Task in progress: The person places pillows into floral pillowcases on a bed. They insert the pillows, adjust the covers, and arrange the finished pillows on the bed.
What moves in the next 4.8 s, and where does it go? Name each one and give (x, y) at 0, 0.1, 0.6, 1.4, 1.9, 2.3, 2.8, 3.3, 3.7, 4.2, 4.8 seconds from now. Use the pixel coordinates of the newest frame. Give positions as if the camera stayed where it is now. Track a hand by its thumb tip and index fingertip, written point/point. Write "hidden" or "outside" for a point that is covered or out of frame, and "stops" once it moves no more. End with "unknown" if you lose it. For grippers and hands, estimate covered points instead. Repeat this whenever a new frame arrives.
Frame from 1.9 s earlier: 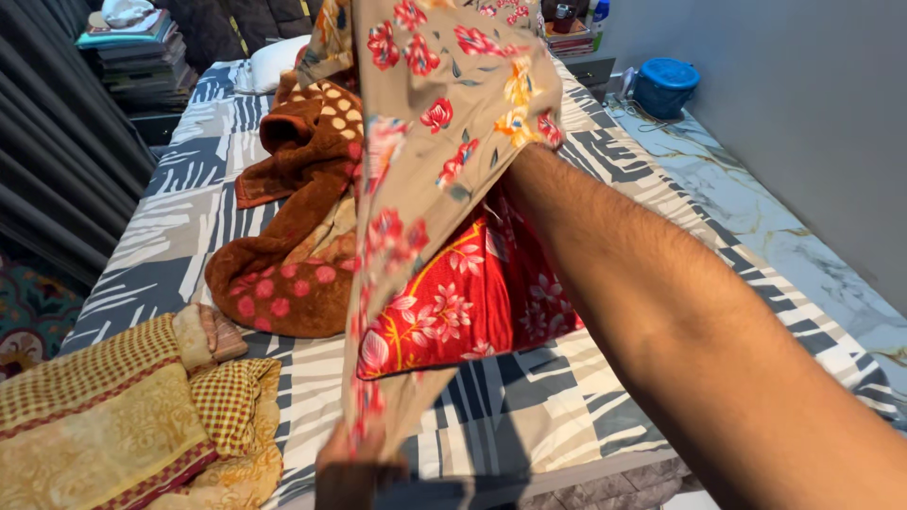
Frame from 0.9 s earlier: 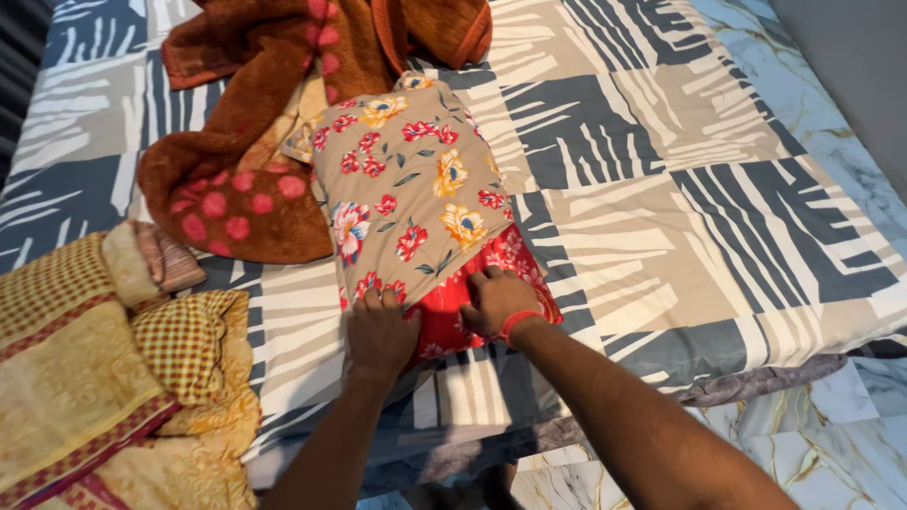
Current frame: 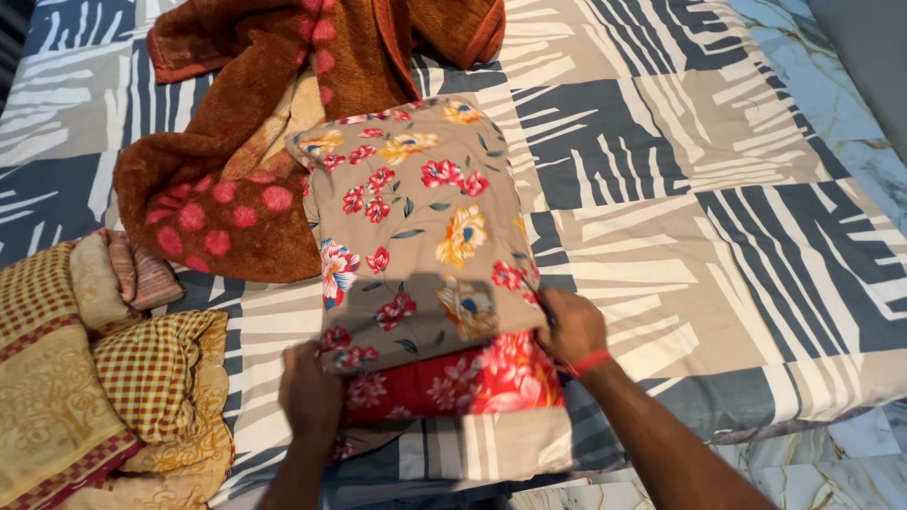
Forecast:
beige floral pillowcase: (421, 238) (426, 249) (431, 187) (459, 253) (417, 239) (426, 206) (408, 194) (395, 204) (399, 191) (426, 245) (223, 223)
red floral pillow: (451, 380) (448, 391) (436, 258) (393, 251) (493, 250) (513, 136) hidden hidden hidden hidden hidden
left hand: (333, 361)/(318, 344) (328, 380)/(317, 363) (269, 274)/(286, 275) (298, 131)/(320, 114) (316, 88)/(320, 61) (272, 87)/(283, 71) (128, 108)/(149, 118) (3, 48)/(49, 10) (61, 134)/outside (298, 201)/(283, 201) outside
right hand: (541, 315)/(543, 295) (544, 334)/(550, 322) (592, 209)/(586, 210) (361, 382)/(381, 332) (421, 363)/(466, 278) (441, 230)/(452, 205) (602, 84)/(654, 121) (673, 89)/outside (612, 46)/(614, 42) (598, 196)/(572, 196) (460, 180)/(498, 119)

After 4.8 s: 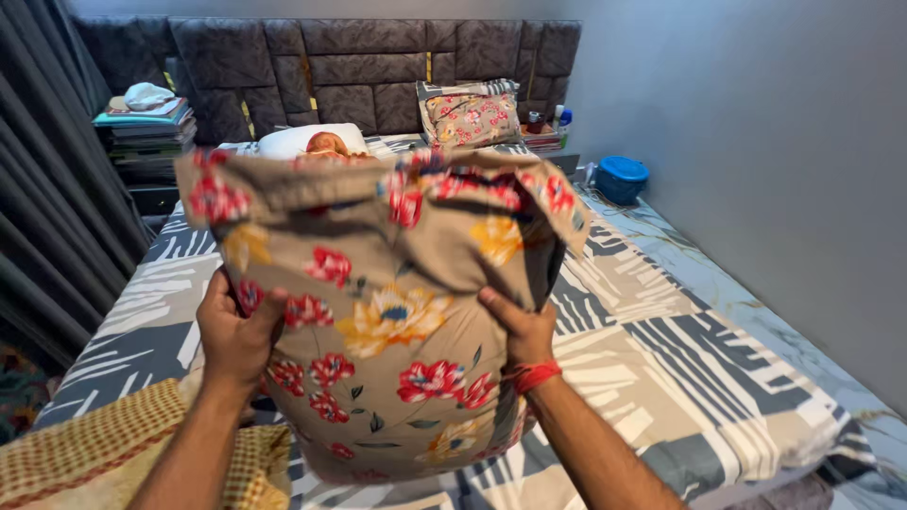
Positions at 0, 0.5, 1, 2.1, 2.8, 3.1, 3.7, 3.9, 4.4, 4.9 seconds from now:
beige floral pillowcase: (390, 312) outside outside outside outside outside (158, 87) (189, 99) (255, 152) (279, 174)
left hand: (287, 289)/(267, 277) outside outside outside (12, 158)/(21, 151) (64, 133)/(67, 131) (187, 114)/(192, 119) (222, 123)/(229, 127) (285, 164)/(299, 158) (249, 219)/(282, 209)
right hand: (486, 289)/(496, 270) (242, 322)/(277, 272) outside outside/(23, 276) (67, 187)/(112, 166) (118, 149)/(152, 135) (242, 170)/(251, 169) (253, 167)/(265, 171) (286, 192)/(298, 199) (247, 221)/(289, 221)

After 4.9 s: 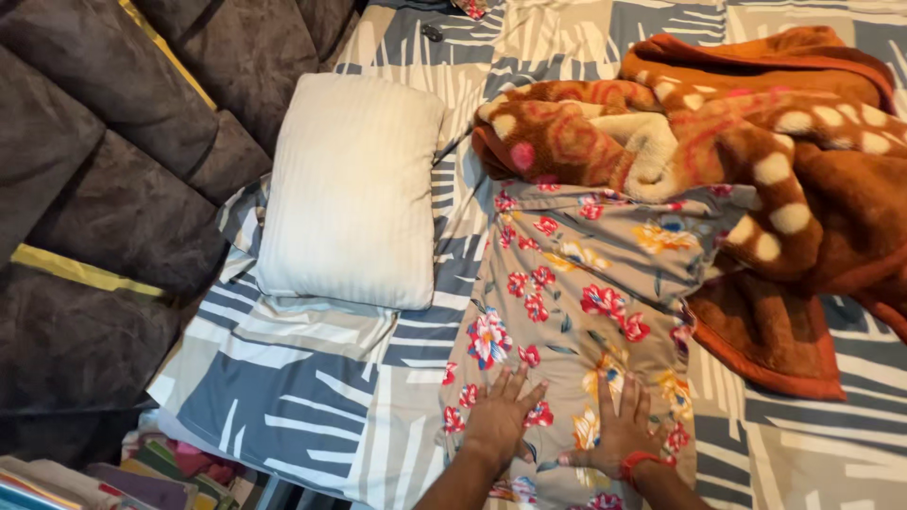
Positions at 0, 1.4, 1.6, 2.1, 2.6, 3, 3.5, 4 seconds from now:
beige floral pillowcase: (584, 340) (525, 242) stops
white pillow: (354, 191) (375, 183) (373, 188) (363, 192) (385, 253) (391, 247) (404, 225) (451, 263)
blue, beige and white patterned pillowcase: (248, 234) (248, 234) (248, 234) (248, 234) (248, 234) (248, 234) (248, 234) (383, 207)
left hand: (527, 460)/(543, 380) (377, 267)/(352, 240) (349, 250)/(313, 232) (362, 233)/(331, 234) (384, 330)/(348, 331) (370, 261)/(335, 262) (431, 285)/(430, 271) (379, 290)/(361, 262)
right hand: (560, 464)/(606, 374) (466, 274)/(480, 246) (425, 243)/(446, 213) (418, 219)/(453, 225) (449, 332)/(467, 329) (446, 248)/(478, 232) (402, 260)/(440, 239) (477, 270)/(481, 265)

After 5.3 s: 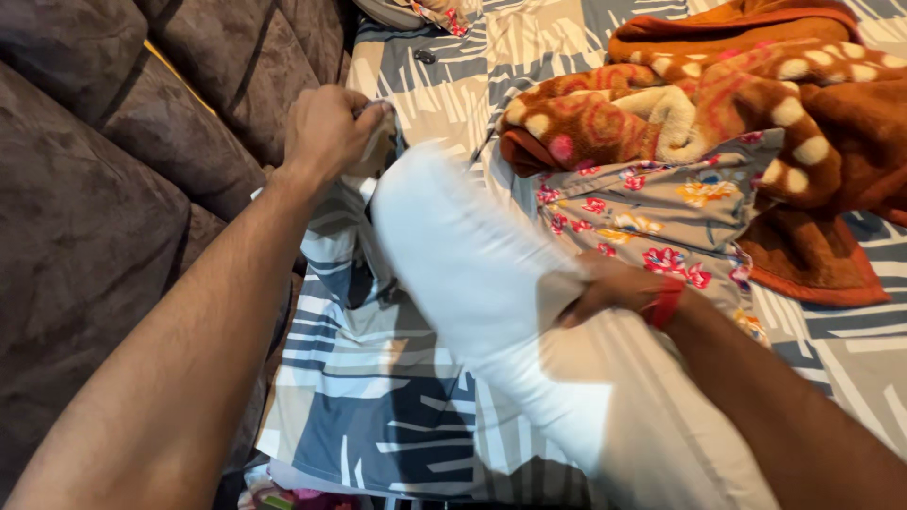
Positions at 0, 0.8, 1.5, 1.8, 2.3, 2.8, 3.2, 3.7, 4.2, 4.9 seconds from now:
white pillow: (546, 333) (499, 346) (504, 297) (475, 302) (506, 291) (537, 295) (577, 306) (539, 346) (510, 322) (496, 320)
blue, beige and white patterned pillowcase: (340, 234) (364, 239) (484, 98) (493, 85) (374, 94) (350, 173) (330, 229) (436, 138) (474, 89) (483, 141)
left hand: (389, 105)/(372, 109) (423, 109)/(424, 117) (370, 228)/(367, 235) (377, 172)/(370, 153) (443, 118)/(408, 104) (419, 130)/(408, 131) (476, 125)/(480, 114) (557, 223)/(545, 173) (481, 190)/(485, 161) (367, 251)/(371, 227)
right hand: (571, 325)/(547, 285) (458, 297)/(475, 282) (500, 173)/(497, 182) (475, 178)/(493, 177) (457, 236)/(465, 224) (471, 280)/(477, 266) (463, 318)/(471, 311) (487, 217)/(496, 211) (481, 166)/(496, 155) (495, 191)/(512, 155)

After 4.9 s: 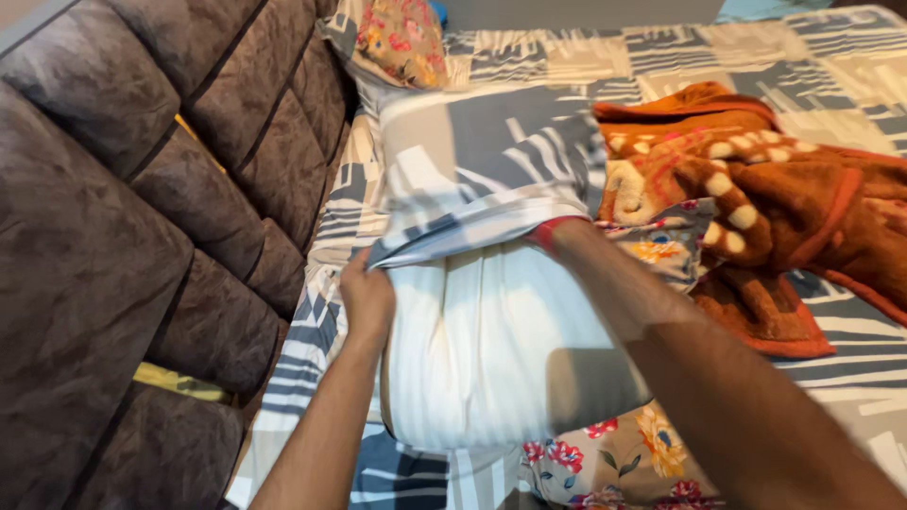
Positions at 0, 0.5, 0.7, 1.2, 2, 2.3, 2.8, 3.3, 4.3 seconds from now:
white pillow: (496, 340) (484, 394) (486, 395) (451, 318) (437, 176) (444, 158) (433, 208) hidden hidden
blue, beige and white patterned pillowcase: (489, 170) (432, 278) (441, 279) (409, 243) (431, 260) (438, 246) (473, 284) (447, 380) (478, 315)
left hand: (376, 269)/(381, 247) (392, 424)/(385, 421) (400, 412)/(384, 401) (331, 326)/(355, 323) (253, 199)/(262, 218) (235, 191)/(205, 197) (417, 293)/(426, 259) (411, 298)/(420, 295) (275, 275)/(302, 290)
right hand: (498, 217)/(514, 185) (577, 351)/(576, 336) (565, 345)/(575, 321) (550, 271)/(537, 271) (625, 128)/(612, 130) (645, 135)/(635, 146) (519, 277)/(555, 188) (422, 359)/(413, 336) (587, 219)/(579, 235)

